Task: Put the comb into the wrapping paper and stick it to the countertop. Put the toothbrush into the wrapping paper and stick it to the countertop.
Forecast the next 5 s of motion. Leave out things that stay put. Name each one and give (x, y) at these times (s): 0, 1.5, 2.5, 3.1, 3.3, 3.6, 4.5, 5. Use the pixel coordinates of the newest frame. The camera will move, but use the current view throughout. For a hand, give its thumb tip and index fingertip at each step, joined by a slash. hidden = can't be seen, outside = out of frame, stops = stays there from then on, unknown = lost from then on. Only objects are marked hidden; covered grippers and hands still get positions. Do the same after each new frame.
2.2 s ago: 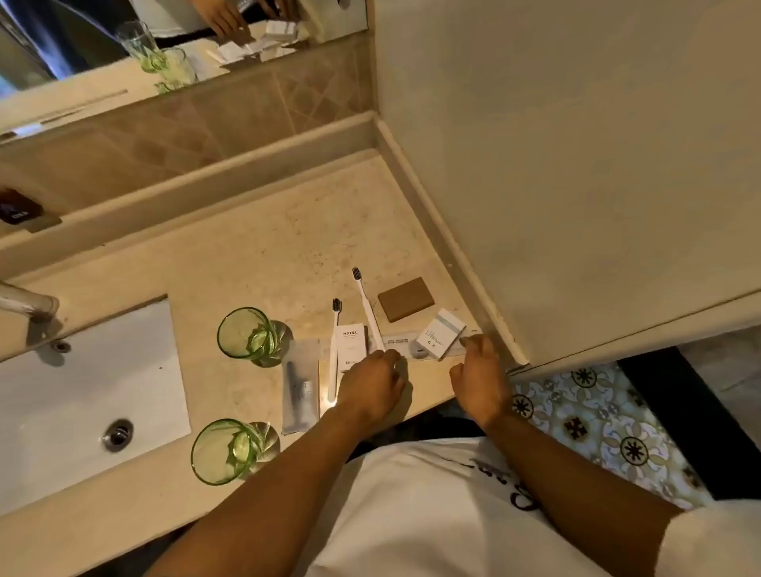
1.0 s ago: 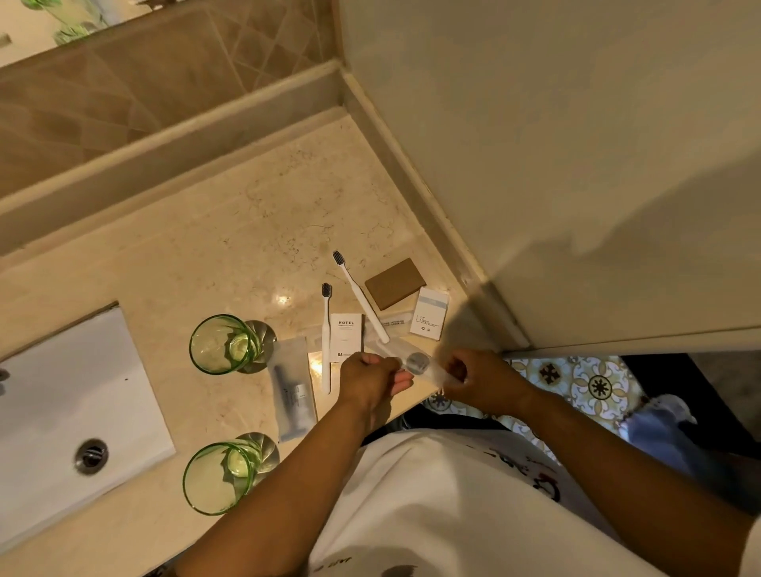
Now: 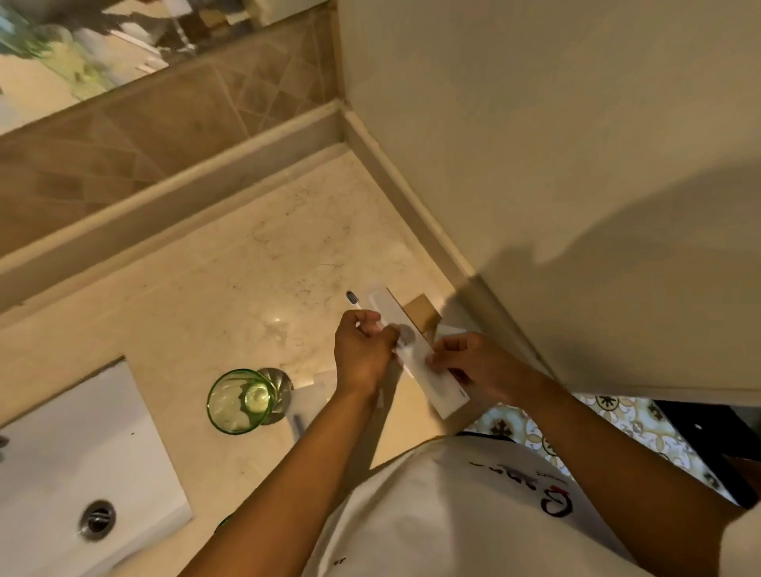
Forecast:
translucent sleeve packet with round gray label: (416, 351) (350, 198) (364, 190) stops
left hand: (397, 330)/(380, 319) (335, 197)/(339, 184) (357, 194)/(357, 170) (353, 295)/(350, 295) (368, 346)/(364, 347) (371, 386)/(365, 357) (389, 405)/(385, 411) (377, 369)/(387, 389)
right hand: (423, 365)/(429, 368) (353, 239)/(353, 215) (353, 241)/(374, 204) (387, 313)/(383, 304) (399, 355)/(394, 347) (397, 391)/(384, 352) (394, 377)/(407, 363) (384, 377)/(397, 386)

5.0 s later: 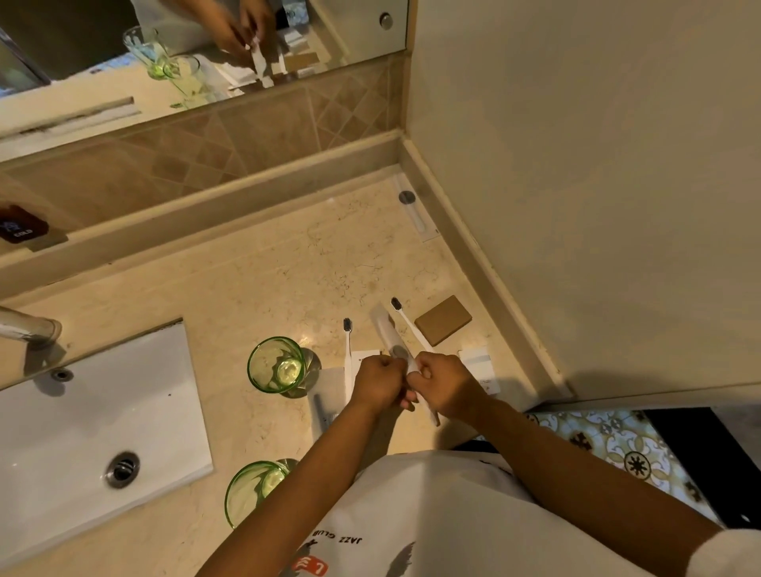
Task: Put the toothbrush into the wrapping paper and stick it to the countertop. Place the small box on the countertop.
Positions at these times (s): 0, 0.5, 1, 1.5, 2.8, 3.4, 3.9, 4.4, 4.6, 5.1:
translucent sleeve packet with round gray label: (402, 359) (390, 312) (387, 250) (379, 235) (389, 230) (390, 230) (388, 217) stops
small white box with gray stripe: (479, 369) (479, 369) (479, 369) (479, 369) (479, 369) (479, 369) (479, 369) (474, 365) (473, 363) (468, 357)
left hand: (402, 360)/(409, 380) (387, 301)/(388, 311) (378, 232)/(378, 235) (366, 214)/(364, 223) (384, 216)/(379, 196) (383, 218)/(379, 196) (378, 247)/(374, 239) (410, 339)/(414, 338) (445, 367)/(450, 360) (447, 370)/(456, 354)
right hand: (407, 369)/(418, 381) (400, 329)/(405, 332) (398, 254)/(399, 261) (387, 234)/(389, 234) (380, 256)/(391, 230) (379, 258)/(392, 230) (406, 270)/(405, 253) (458, 340)/(457, 326) (478, 365)/(485, 340) (472, 365)/(481, 341)

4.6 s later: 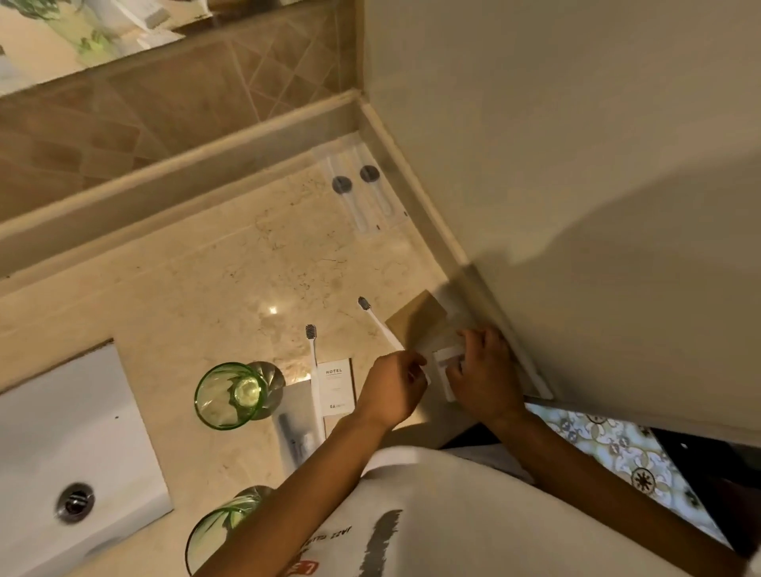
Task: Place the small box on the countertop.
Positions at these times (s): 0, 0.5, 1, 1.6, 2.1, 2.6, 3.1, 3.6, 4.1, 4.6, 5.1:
small white box with gray stripe: (449, 369) (444, 366) (339, 279) (289, 191) (287, 176) stops
small white HOTEL box: (335, 387) (335, 387) (335, 387) (335, 387) (335, 387) (335, 387) (335, 387) (342, 376) (333, 354) (280, 247) (268, 214)
left hand: (420, 376)/(425, 365) (423, 381)/(431, 361) (330, 305)/(335, 275) (284, 213)/(288, 194) (281, 199)/(283, 179) (285, 194)/(275, 168) (299, 272)/(305, 268) (328, 379)/(318, 366) (324, 371)/(315, 354) (279, 265)/(274, 238) (264, 233)/(253, 207)
right hand: (454, 367)/(462, 338) (449, 371)/(457, 342) (350, 299)/(356, 267) (306, 219)/(302, 195) (306, 196)/(297, 172) (296, 193)/(296, 169) (333, 278)/(323, 268) (346, 390)/(345, 355) (339, 364)/(345, 338) (291, 271)/(287, 241) (280, 234)/(275, 209)

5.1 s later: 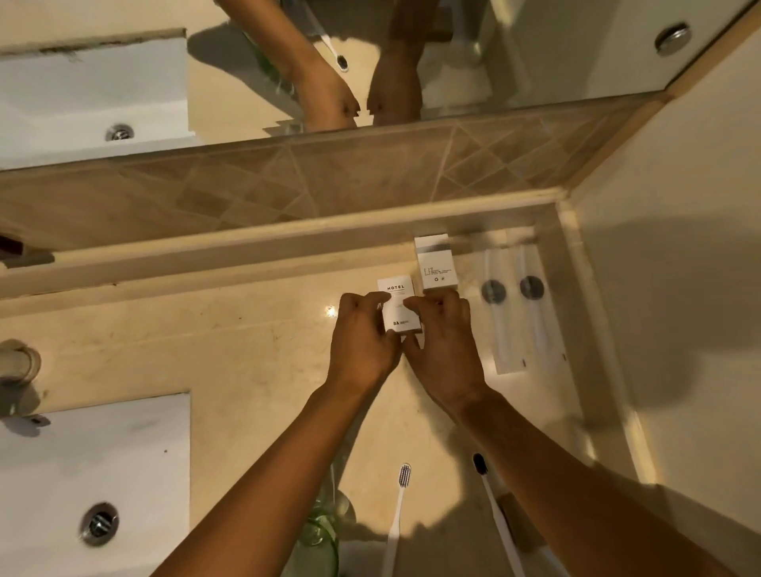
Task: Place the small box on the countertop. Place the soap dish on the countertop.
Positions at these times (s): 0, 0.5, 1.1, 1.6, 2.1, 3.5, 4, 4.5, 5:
small white HOTEL box: (400, 303) (402, 302) (404, 274) (401, 263) (404, 264) (404, 276) stops
brown cardboard soap box: (517, 521) (517, 521) (517, 521) (517, 521) (517, 521) (535, 494) (466, 400) (424, 293) (413, 249)
left hand: (391, 332)/(388, 294) (402, 334)/(404, 309) (403, 302)/(410, 283) (401, 292)/(409, 273) (408, 299)/(406, 259) (511, 526)/(511, 467) (435, 422)/(427, 382) (397, 313)/(394, 284) (392, 268)/(390, 249)
right hand: (407, 334)/(410, 302) (440, 291)/(434, 262) (436, 289)/(429, 266) (434, 286)/(429, 263) (432, 293)/(437, 255) (554, 523)/(579, 475) (474, 420)/(493, 385) (442, 310)/(456, 275) (432, 273)/(438, 249)

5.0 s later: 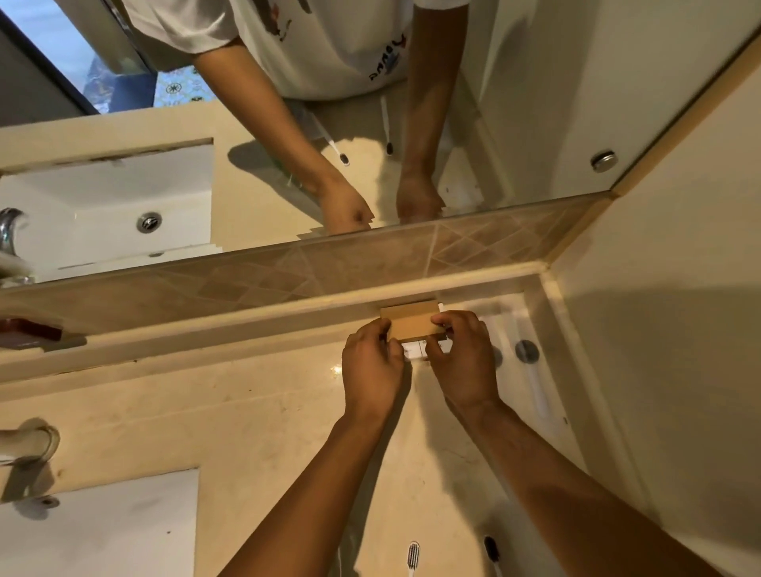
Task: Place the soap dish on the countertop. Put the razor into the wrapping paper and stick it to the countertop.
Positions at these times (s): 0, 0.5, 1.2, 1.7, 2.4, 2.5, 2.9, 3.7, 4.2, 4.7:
left hand: (393, 339)/(390, 321) (395, 338)/(391, 317) (249, 525)/(263, 509) outside outside outside outside outside outside outside
right hand: (430, 342)/(434, 319) (431, 342)/(436, 317) (423, 517)/(410, 495) outside outside outside outside outside outside outside

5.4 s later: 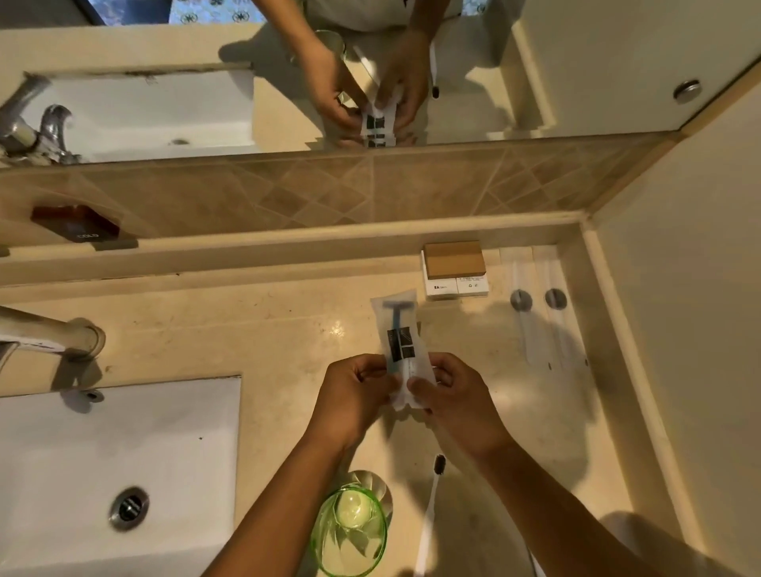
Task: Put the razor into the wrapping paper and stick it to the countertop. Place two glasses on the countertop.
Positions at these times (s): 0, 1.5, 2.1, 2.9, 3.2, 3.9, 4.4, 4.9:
razor in translucent wrapper: (402, 350) (399, 303) (401, 296) stops
green drinking glass: (351, 527) (351, 527) (351, 527) (351, 527) (351, 527) (353, 521) (352, 503) (335, 333)
left hand: (393, 383)/(402, 368) (392, 331)/(392, 298) (395, 320)/(395, 288) (394, 345)/(392, 305) (376, 402)/(375, 379) outside/(321, 529) (323, 543)/(316, 493) (307, 367)/(297, 340)
right hand: (407, 380)/(413, 363) (398, 328)/(405, 310) (396, 318)/(407, 295) (411, 347)/(413, 308) (431, 419)/(424, 380) (376, 551)/(358, 495) (365, 525)/(355, 475) (354, 367)/(356, 323)

